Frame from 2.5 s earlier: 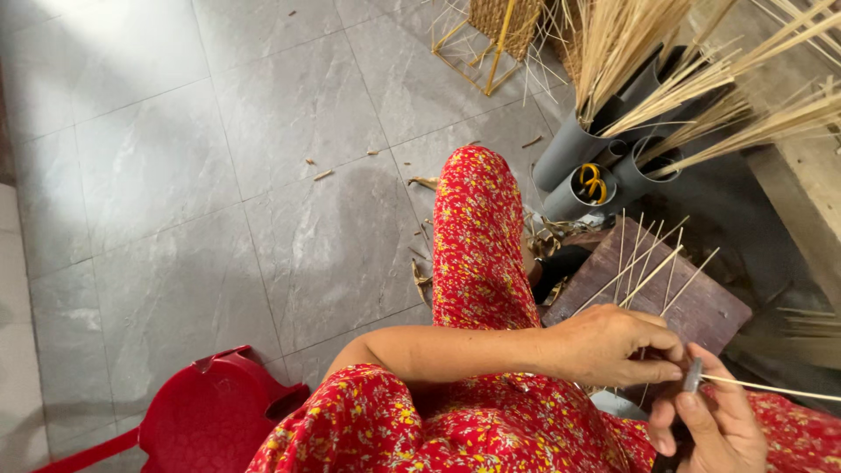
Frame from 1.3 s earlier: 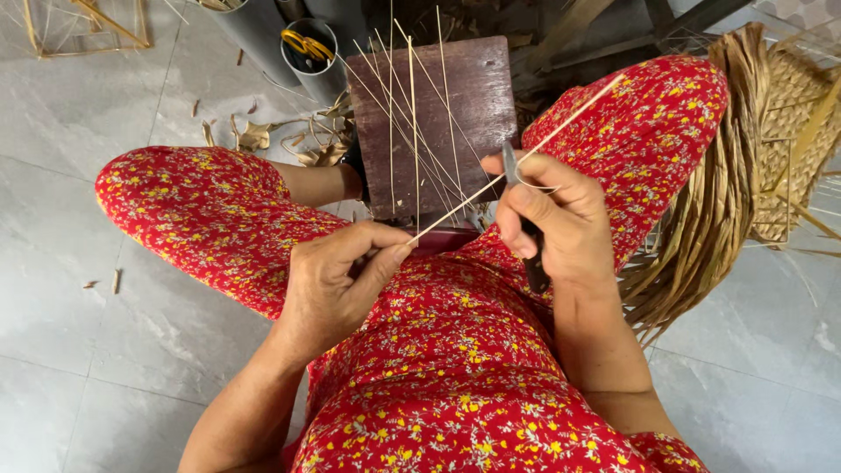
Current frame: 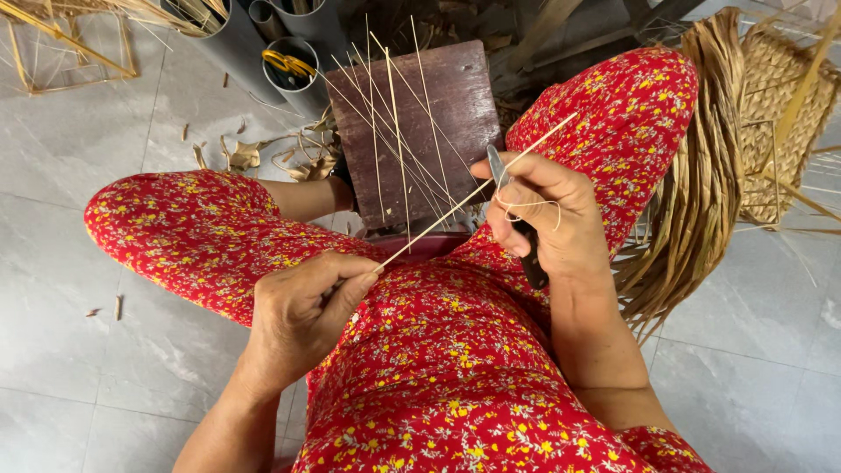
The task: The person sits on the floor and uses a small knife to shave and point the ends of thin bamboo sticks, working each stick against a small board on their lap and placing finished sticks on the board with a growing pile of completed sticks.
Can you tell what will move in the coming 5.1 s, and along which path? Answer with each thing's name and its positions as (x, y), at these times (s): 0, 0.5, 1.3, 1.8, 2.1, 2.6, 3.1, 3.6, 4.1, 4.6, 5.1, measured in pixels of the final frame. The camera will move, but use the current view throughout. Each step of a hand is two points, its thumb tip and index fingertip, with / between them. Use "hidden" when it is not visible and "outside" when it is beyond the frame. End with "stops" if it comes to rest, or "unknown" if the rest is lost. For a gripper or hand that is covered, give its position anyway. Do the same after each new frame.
small black-handled knife: (518, 221) (546, 193) (441, 226) (592, 158) (552, 159) (494, 128) (506, 115) (529, 95) (541, 86) (538, 84) hidden
thin bamboo stick: (473, 193) (455, 200) (472, 114) (389, 94) outside (406, 76) (429, 98) (451, 93) (485, 104) (480, 122) (476, 128)
left hand: (374, 276)/(369, 267) (361, 281)/(358, 268) (386, 217)/(385, 213) (329, 202)/(328, 197) (327, 112)/(326, 96) (418, 94)/(427, 97) (421, 109)/(439, 101) (427, 143)/(439, 134) (431, 154)/(436, 139) (444, 166)/(444, 153) (445, 170)/(446, 154)
right hand: (507, 189)/(483, 171) (546, 156)/(525, 139) (420, 208)/(391, 186) (614, 90)/(605, 64) (552, 131)/(530, 103) (489, 127)/(461, 81) (508, 112)/(487, 61) (518, 91)/(501, 45) (511, 50)/(499, 87) (508, 61)/(509, 108) unknown

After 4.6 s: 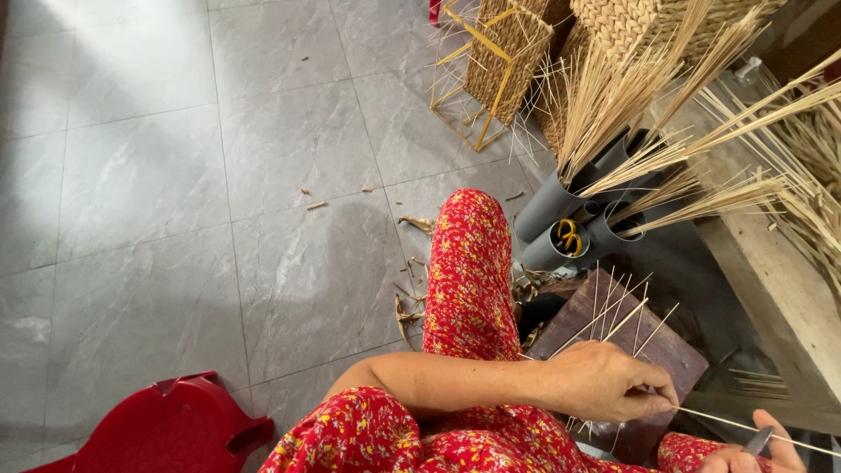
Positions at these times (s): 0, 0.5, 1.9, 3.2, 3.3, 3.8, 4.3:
small black-handled knife: (754, 447) hidden (755, 451) outside outside outside outside
thin bamboo stick: (723, 420) (715, 420) (729, 434) outside (763, 469) (760, 456) (736, 469)
left hand: (663, 410)/(666, 403) (660, 413)/(666, 405) (660, 427)/(659, 418) (608, 422)/(609, 417) (619, 422)/(620, 417) (607, 425)/(608, 419) (590, 421)/(593, 418)

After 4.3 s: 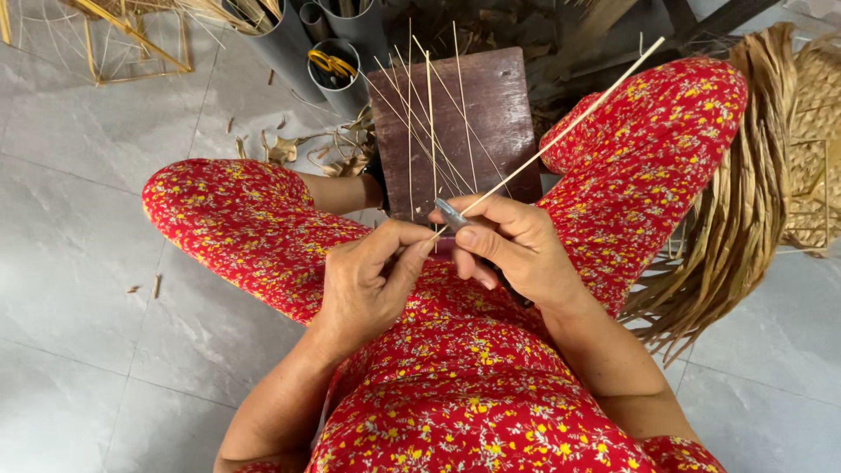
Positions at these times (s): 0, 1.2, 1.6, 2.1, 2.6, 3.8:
small black-handled knife: (481, 252) (486, 249) (508, 226) (520, 226) (551, 195) (486, 236)
thin bamboo stick: (543, 150) (505, 112) (509, 145) (520, 138) (529, 146) (538, 111)
left hand: (425, 244)/(425, 239) (401, 223)/(399, 217) (409, 233)/(408, 229) (432, 223)/(427, 215) outside (449, 211)/(453, 202)
right hand: (466, 228)/(443, 216) (478, 220)/(458, 168) (488, 193)/(467, 173) (512, 190)/(493, 154) (545, 155)/(528, 142) (467, 208)/(448, 182)

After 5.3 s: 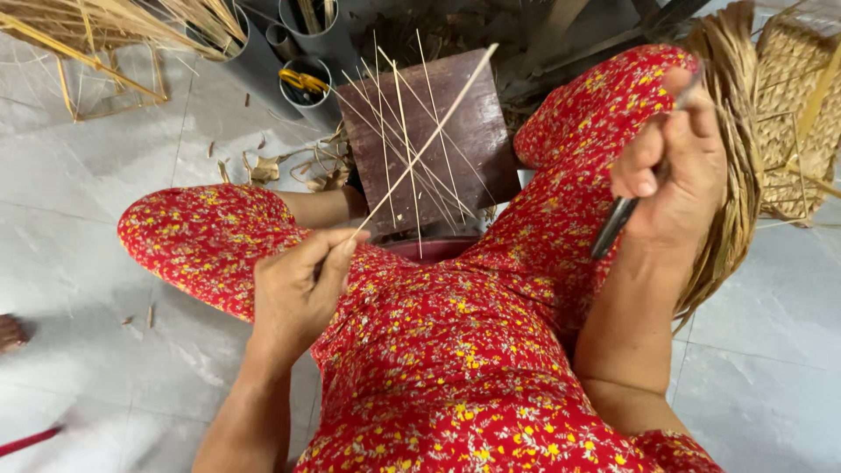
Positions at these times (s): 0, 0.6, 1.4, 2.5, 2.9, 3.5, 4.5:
small black-handled knife: (644, 171) (466, 240) (548, 203) (584, 154) (549, 167) (563, 172) (572, 166)
thin bamboo stick: (427, 145) (513, 129) (485, 124) (633, 72) (634, 98) (608, 66) (609, 90)
left hand: (355, 241)/(363, 231) (415, 217)/(420, 208) (398, 209)/(406, 202) (495, 126)/(499, 127) (502, 135)/(508, 127) (493, 126)/(501, 121) (487, 134)/(489, 127)
right hand: (669, 112)/(657, 83) (444, 210)/(421, 188) (545, 159)/(532, 117) (588, 112)/(574, 76) (543, 131)/(520, 125) (567, 130)/(558, 94) (582, 124)/(562, 106)

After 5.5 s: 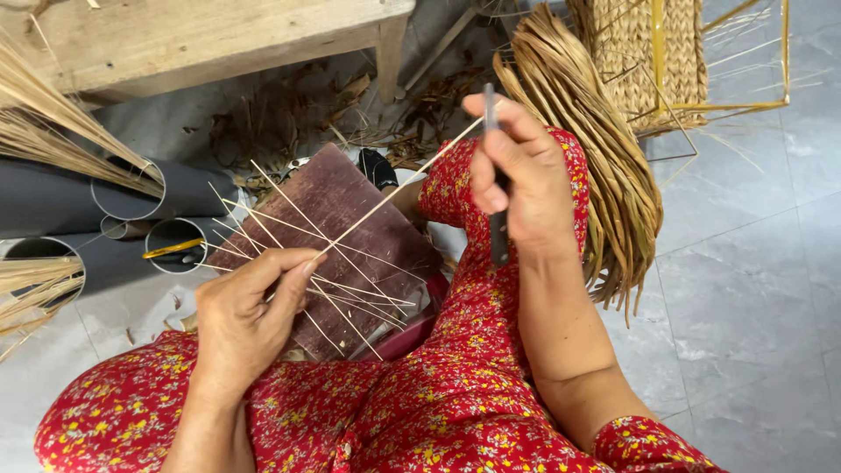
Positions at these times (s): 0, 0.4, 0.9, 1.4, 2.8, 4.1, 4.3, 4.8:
small black-handled knife: (495, 177) (446, 232) (399, 264) (419, 256) (415, 242) (441, 234) (401, 257) (502, 172)
thin bamboo stick: (401, 188) (390, 122) (428, 138) (423, 150) (405, 161) (403, 140) (421, 146) (382, 152)
left hand: (309, 265)/(313, 252) (318, 240)/(323, 232) (348, 244)/(343, 239) (343, 257)/(340, 251) (328, 263)/(326, 258) (334, 250)/(332, 242) (344, 250)/(341, 243) (316, 252)/(317, 247)
right hand: (495, 138)/(475, 111) (431, 189)/(409, 146) (378, 246)/(352, 221) (398, 220)/(374, 205) (389, 211)/(365, 196) (431, 196)/(405, 152) (372, 239)/(346, 222) (497, 119)/(484, 91)

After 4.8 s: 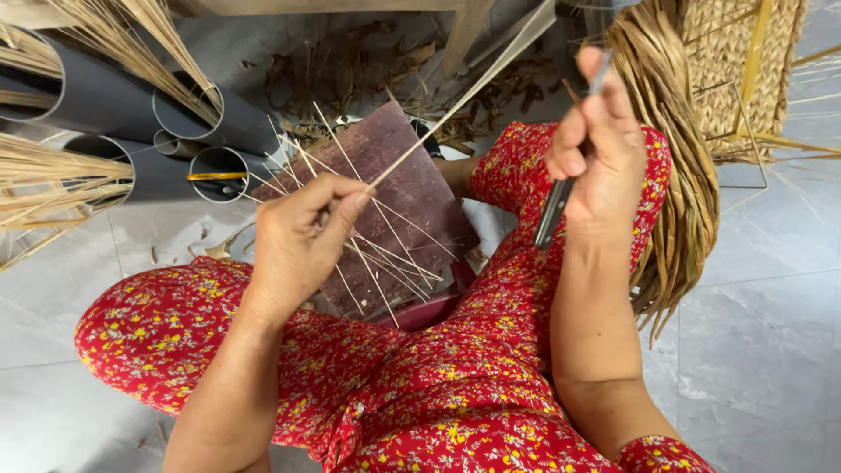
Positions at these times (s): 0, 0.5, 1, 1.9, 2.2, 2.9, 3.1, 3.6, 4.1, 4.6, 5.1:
small black-handled knife: (572, 155) (458, 209) (507, 181) (447, 170) (413, 177) (409, 170) (415, 162) (445, 202) (477, 183) (442, 224) (470, 209)
thin bamboo stick: (457, 106) (459, 130) (492, 142) (362, 203) (372, 184) (359, 187) stops
thicker bamboo stick: (351, 236) (351, 236) (351, 236) (351, 236) (351, 236) (348, 217) (340, 210) (375, 181) (446, 132) (477, 122) (481, 127)
left hand: (366, 197)/(367, 192) (396, 194)/(395, 185) (379, 199)/(375, 191) (395, 173)/(394, 170) (346, 163)/(335, 164) (342, 173)/(341, 188) (333, 161)/(331, 164) (391, 165)/(392, 159) (396, 191)/(398, 181) (386, 196)/(385, 189) (380, 207)/(378, 200)
right hand: (584, 96)/(575, 65) (431, 178)/(412, 149) (500, 138)/(486, 106) (418, 144)/(417, 148) (394, 171)/(398, 156) (390, 173)/(393, 166) (383, 162)/(390, 160) (422, 155)/(401, 124) (469, 140)/(446, 111) (430, 183)/(407, 162) (455, 169)/(429, 155)

